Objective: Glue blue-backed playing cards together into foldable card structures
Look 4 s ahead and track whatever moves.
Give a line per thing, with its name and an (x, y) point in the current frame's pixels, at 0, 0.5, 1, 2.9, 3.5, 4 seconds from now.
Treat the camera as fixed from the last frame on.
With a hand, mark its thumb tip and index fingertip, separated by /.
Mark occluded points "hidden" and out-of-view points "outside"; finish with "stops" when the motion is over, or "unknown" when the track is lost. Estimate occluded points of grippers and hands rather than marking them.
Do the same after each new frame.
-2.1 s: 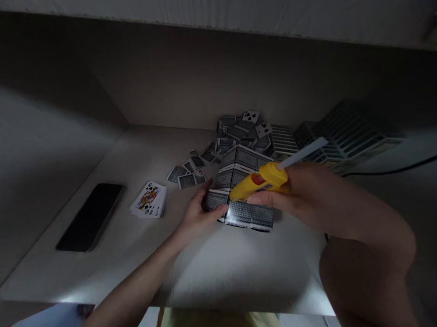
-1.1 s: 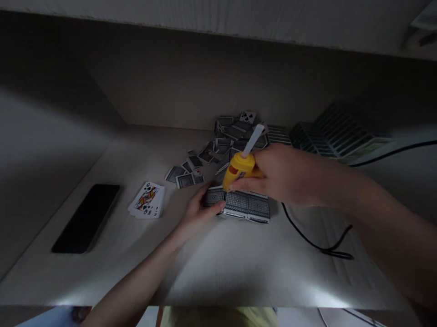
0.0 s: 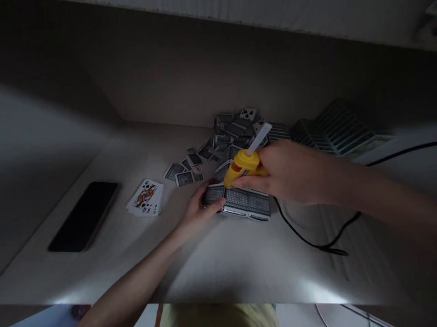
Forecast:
yellow hot glue gun: (243, 164) (246, 164) (246, 165) hidden (254, 169) (261, 166)
blue-backed glued card structure: (246, 196) (246, 196) (245, 196) (246, 192) (244, 185) (245, 186)
left hand: (224, 198)/(217, 180) (224, 199)/(217, 180) (224, 199)/(218, 181) (233, 212)/(222, 184) stops

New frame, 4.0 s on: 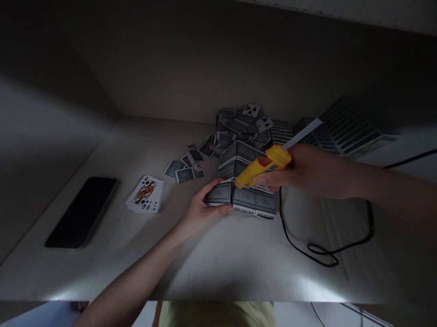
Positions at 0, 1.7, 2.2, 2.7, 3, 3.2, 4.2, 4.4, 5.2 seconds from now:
yellow hot glue gun: (266, 163) hidden (291, 176) (286, 179) stops
folded playing card piece: (219, 193) (223, 192) (222, 192) (216, 194) (213, 196) (213, 197) (215, 201) stops
left hand: (237, 208)/(226, 181) (235, 209)/(226, 175) (229, 207)/(226, 177) (230, 209)/(228, 180) (226, 209)/(222, 182) (225, 210)/(221, 182) (226, 218)/(226, 187) (226, 217)/(226, 189) (222, 214)/(226, 193)

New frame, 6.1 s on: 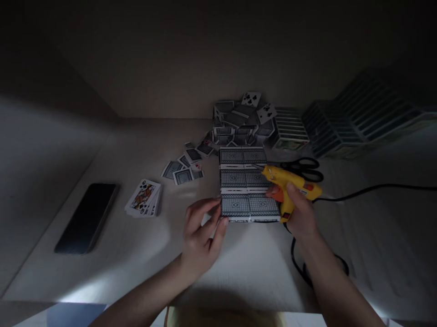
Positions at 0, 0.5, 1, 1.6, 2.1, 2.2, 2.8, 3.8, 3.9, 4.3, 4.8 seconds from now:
yellow hot glue gun: (288, 182) (292, 181) (292, 183) (292, 182) (292, 181) (292, 182) (293, 181) (264, 169) (265, 168) (260, 164) (260, 164)
folded playing card piece: (214, 210) (213, 206) (209, 207) (210, 206) (213, 208) (213, 205) (208, 209) (201, 190) (200, 182) (261, 188) (257, 191)
left hand: (222, 221)/(229, 212) (219, 215)/(218, 197) (224, 221)/(219, 190) (213, 214)/(219, 193) (212, 215)/(220, 203) (211, 214)/(216, 204) (213, 214)/(216, 206) (189, 192)/(189, 199) (187, 186)/(186, 193) (235, 188)/(233, 191) (211, 160)/(218, 158)
right hand: (288, 183)/(275, 190) (295, 182)/(281, 191) (296, 181)/(281, 192) (294, 182)/(281, 190) (294, 182)/(280, 190) (294, 182)/(280, 191) (295, 182)/(280, 192) (262, 164)/(264, 176) (264, 166)/(272, 182) (253, 193)/(249, 184) (249, 193)/(249, 195)

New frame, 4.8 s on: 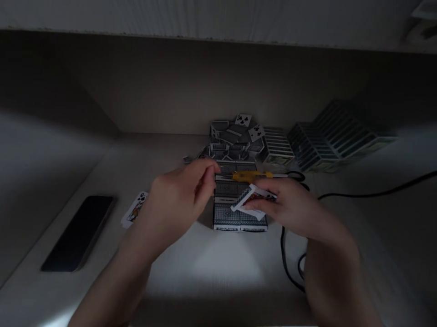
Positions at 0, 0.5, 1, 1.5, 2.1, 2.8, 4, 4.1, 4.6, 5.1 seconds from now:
yellow hot glue gun: (251, 176) (251, 176) (251, 176) (251, 176) (251, 176) (251, 176) (258, 181) (257, 182) (255, 179) (252, 176)
folded playing card piece: (250, 202) (247, 204) (249, 209) (251, 202) (278, 182) (277, 177) (185, 187) (183, 194) (188, 192) (197, 204)
left hand: (210, 174)/(216, 173) (234, 197)/(241, 198) (231, 195)/(237, 196) (223, 181)/(227, 180) (224, 123)/(225, 124) (236, 123)/(232, 119) (184, 176)/(182, 178) (182, 182)/(180, 182) (184, 186)/(186, 184) (196, 197)/(199, 194)
right hand: (243, 204)/(243, 205) (241, 202)/(243, 209) (240, 204)/(241, 214) (246, 199)/(243, 205) (272, 176)/(265, 179) (271, 172)/(270, 180) (265, 194)/(263, 201) (263, 193)/(260, 202) (262, 189)/(261, 201) (257, 185)/(258, 199)

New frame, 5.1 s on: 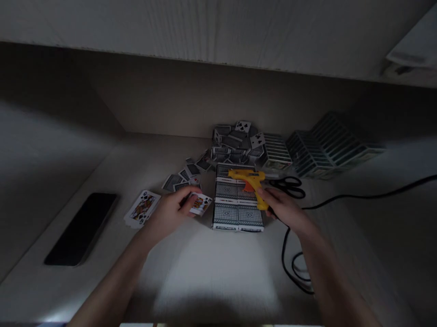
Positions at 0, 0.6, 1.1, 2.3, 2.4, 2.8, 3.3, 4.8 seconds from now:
folded playing card piece: (199, 203) (202, 202) (202, 207) (207, 216) stops
left hand: (199, 197)/(201, 194) (200, 214)/(203, 195) (207, 223)/(208, 197) (217, 231)/(214, 207) (218, 233)/(215, 207) (217, 233)/(219, 204) (218, 234)/(221, 206) (214, 232)/(220, 220)
right hand: (257, 188)/(257, 202) (253, 183)/(258, 205) (264, 192)/(269, 192) (236, 236)/(232, 234) (237, 236)/(232, 234) (237, 234)/(232, 235) (237, 232)/(233, 235) (239, 228)/(234, 232)

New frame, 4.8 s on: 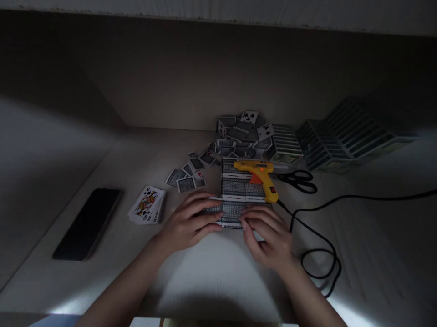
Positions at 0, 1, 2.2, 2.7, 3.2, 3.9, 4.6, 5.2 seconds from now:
left hand: (219, 229)/(226, 218) (220, 227)/(221, 210) (219, 230)/(221, 220) (224, 232)/(221, 220) (225, 231)/(221, 219) (223, 227)/(221, 208) (223, 229)/(228, 202) (222, 229)/(225, 199)
right hand: (247, 226)/(241, 230) (246, 225)/(242, 229) (246, 224)/(239, 226) (246, 224)/(241, 227) (246, 224)/(241, 227) (246, 224)/(240, 227) (246, 223)/(240, 226) (270, 197)/(268, 193)

